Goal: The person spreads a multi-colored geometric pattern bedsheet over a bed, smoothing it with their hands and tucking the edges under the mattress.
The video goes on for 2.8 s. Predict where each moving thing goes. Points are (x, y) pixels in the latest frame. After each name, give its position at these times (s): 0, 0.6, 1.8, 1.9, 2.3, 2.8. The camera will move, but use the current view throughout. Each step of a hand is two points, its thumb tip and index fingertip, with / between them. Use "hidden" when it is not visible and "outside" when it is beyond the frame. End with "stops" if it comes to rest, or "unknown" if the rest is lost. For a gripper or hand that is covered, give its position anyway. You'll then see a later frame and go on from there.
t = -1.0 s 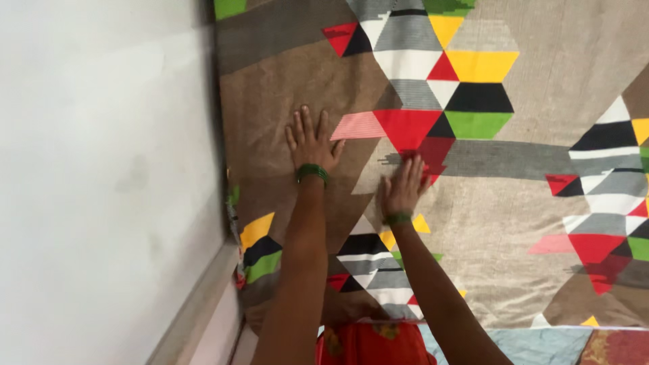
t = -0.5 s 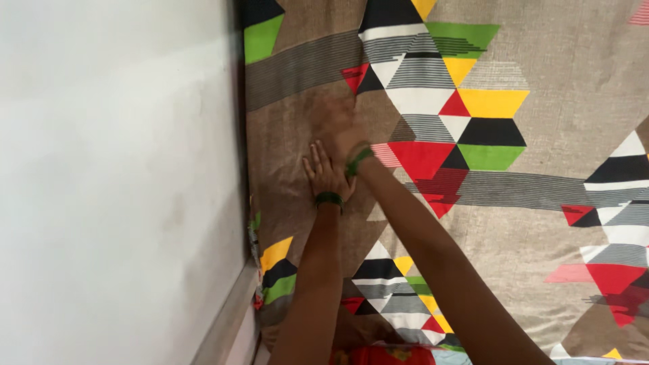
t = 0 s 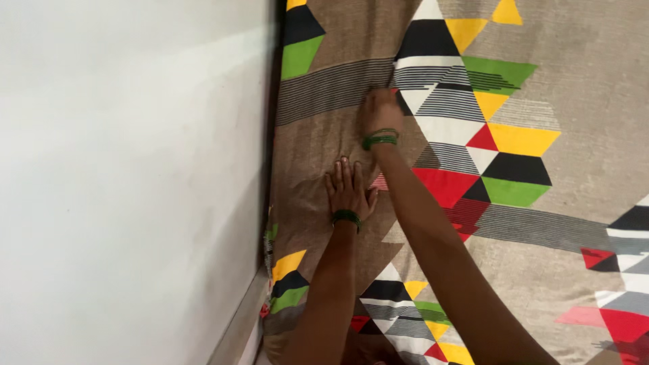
right hand: (363, 99)/(368, 103) (299, 96)/(303, 95) (337, 134)/(338, 111) (347, 151)/(348, 125) (373, 161)/(387, 134) (387, 184)/(409, 160)

